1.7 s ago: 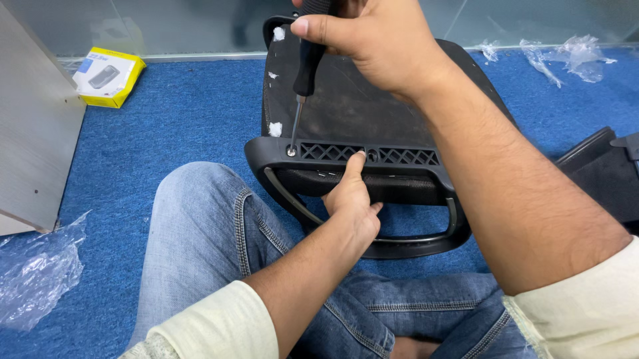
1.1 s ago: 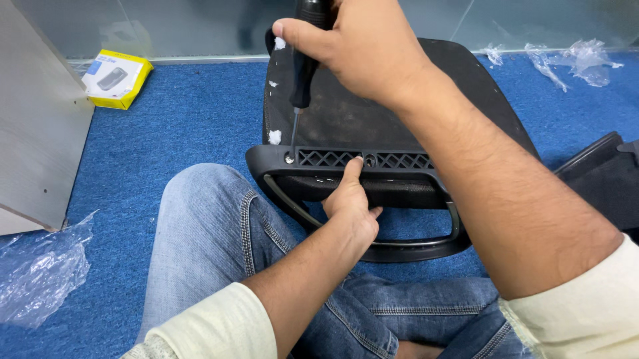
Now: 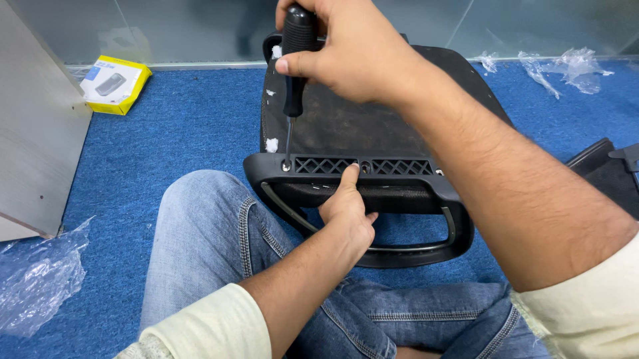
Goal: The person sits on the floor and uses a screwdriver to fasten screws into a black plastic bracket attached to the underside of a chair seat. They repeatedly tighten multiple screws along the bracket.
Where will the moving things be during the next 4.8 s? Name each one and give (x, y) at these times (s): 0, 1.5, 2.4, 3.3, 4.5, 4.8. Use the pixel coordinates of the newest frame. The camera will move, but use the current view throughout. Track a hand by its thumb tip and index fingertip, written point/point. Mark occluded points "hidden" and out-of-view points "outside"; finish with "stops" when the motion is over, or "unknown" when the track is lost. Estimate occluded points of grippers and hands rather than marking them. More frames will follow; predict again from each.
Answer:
black-handled screwdriver: (296, 85) (488, 207) (423, 186) (315, 86) (283, 90) (290, 88)
left hand: (355, 165)/(342, 183) (354, 162)/(352, 170) (316, 165)/(320, 177) (320, 157)/(314, 186) (316, 161)/(308, 185) (317, 162)/(311, 186)
right hand: (278, 68)/(281, 29) (371, 214)/(356, 140) (364, 151)/(375, 140) (334, 16)/(327, 6) (264, 60)/(281, 29) (262, 46)/(272, 3)

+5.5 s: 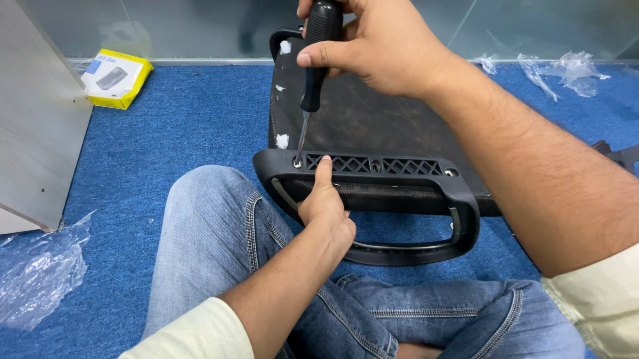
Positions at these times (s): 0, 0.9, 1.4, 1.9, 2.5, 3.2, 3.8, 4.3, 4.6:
black-handled screwdriver: (313, 85) (307, 87) (310, 94) (307, 91) (300, 96) (455, 178) (423, 251) (409, 240) (414, 233)
left hand: (325, 159)/(316, 186) (327, 159)/(314, 185) (320, 158)/(316, 179) (323, 159)/(319, 187) (320, 157)/(318, 175) (320, 157)/(324, 173) (330, 157)/(334, 174) (332, 163)/(322, 181) (387, 178)/(368, 183)
right hand: (304, 59)/(306, 18) (308, 86)/(296, 32) (301, 75)/(327, 37) (300, 72)/(295, 33) (282, 64)/(299, 49) (486, 123)/(486, 129) (465, 184)/(435, 196) (446, 178)/(426, 193) (447, 180)/(427, 191)

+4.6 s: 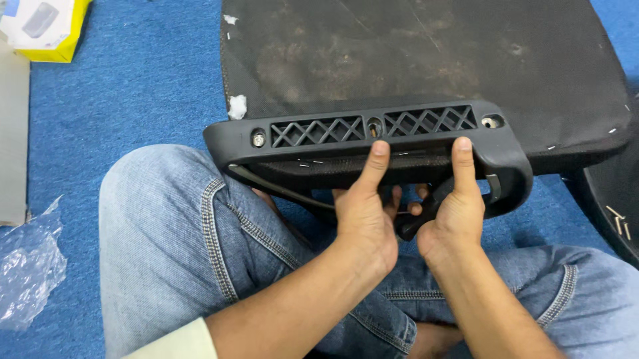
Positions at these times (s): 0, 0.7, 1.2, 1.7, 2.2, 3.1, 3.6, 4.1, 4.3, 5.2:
black-handled screwdriver: (417, 217) (511, 236) (463, 214) stops
black plastic armrest with lattice bracket: (372, 146) (350, 119) (347, 130) (348, 125) (351, 125) (350, 125) (345, 124) (351, 123) (357, 128) (357, 119)
left hand: (380, 148)/(359, 150) (388, 105)/(385, 117) (384, 117)/(385, 134) (384, 115)/(384, 128) (386, 115)/(386, 128) (385, 116)/(383, 128) (381, 115)/(381, 125) (390, 116)/(386, 125) (392, 119)/(391, 129) (395, 107)/(393, 120)
right hand: (466, 141)/(438, 154) (571, 190)/(555, 197) (506, 170)/(508, 182) (559, 193)/(559, 187) (556, 207)/(554, 201) (535, 172)/(530, 171) unknown

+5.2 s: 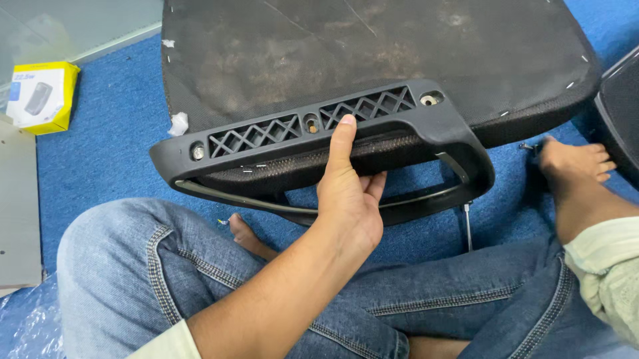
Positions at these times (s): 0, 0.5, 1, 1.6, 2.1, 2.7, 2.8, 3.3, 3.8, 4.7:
black plastic armrest with lattice bracket: (316, 141) (318, 141) (321, 136) (312, 145) (306, 150) (311, 149) (310, 148) (309, 147) (317, 152) (309, 156)
silver screw: hidden hidden hidden hidden hidden (472, 96) (411, 84) (429, 87) (419, 93) (402, 88)
left hand: (347, 121)/(358, 133) (349, 117)/(360, 125) (352, 116)/(362, 128) (343, 127)/(349, 136) (341, 131)/(346, 144) (346, 133)/(343, 146) (346, 130)/(343, 143) (344, 131)/(337, 145) (349, 133)/(347, 142) (338, 138)/(346, 149)
right hand: (552, 148)/(584, 151) (516, 145)/(573, 143) (523, 133)/(553, 135) (513, 169)/(520, 163) (526, 172)/(532, 167) (454, 109)/(454, 90) (405, 91)/(400, 77) (431, 89)/(428, 76) (426, 86)/(422, 80) (400, 89)/(407, 82)

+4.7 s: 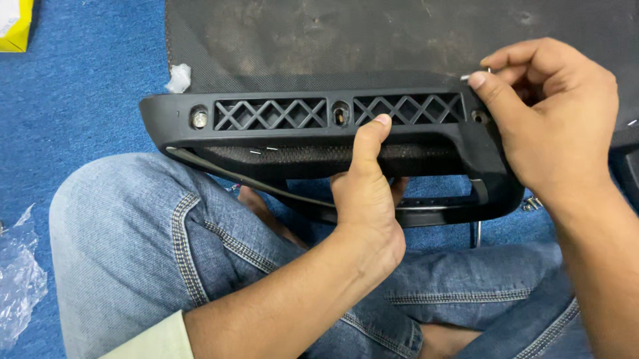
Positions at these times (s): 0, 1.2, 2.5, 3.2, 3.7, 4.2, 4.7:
black plastic armrest with lattice bracket: (340, 135) (338, 133) (341, 137) (344, 132) (345, 131) (329, 140) (326, 139)
silver screw: (476, 75) (519, 98) (494, 118) (570, 108) (551, 120) (533, 130) (518, 139)
left hand: (384, 120)/(385, 134) (403, 121)/(394, 129) (405, 123)/(386, 134) (412, 124)/(377, 129) (410, 134)/(384, 123) (410, 126)/(374, 126) (404, 121)/(378, 121)
right hand: (475, 75)/(485, 68) (502, 101)/(521, 85) (512, 111)/(506, 93) (556, 65)/(539, 77) (482, 176)/(487, 100) (463, 185)/(478, 105) (472, 184)/(481, 104)

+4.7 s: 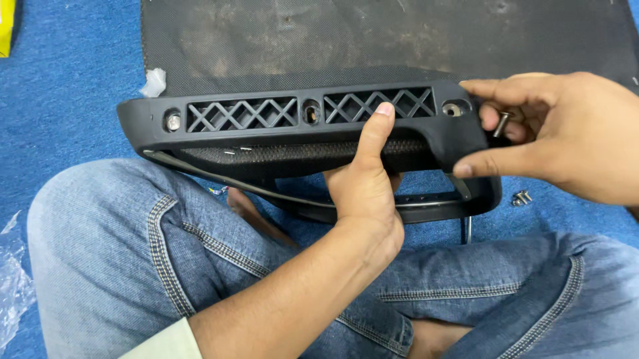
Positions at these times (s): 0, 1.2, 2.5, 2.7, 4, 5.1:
black-handled screwdriver: (467, 225) (467, 225) (467, 225) (467, 225) outside outside
silver screw: (501, 124) (462, 105) (446, 107) stops
left hand: (385, 111)/(363, 112) (395, 110)/(344, 116) (390, 113)/(341, 123) (390, 115)/(343, 118) (391, 115)/(343, 122) (391, 116)/(344, 125)
right hand: (458, 171)/(464, 91) (478, 109)/(475, 93) (582, 89)/(569, 109) (543, 172)/(529, 179) outside outside

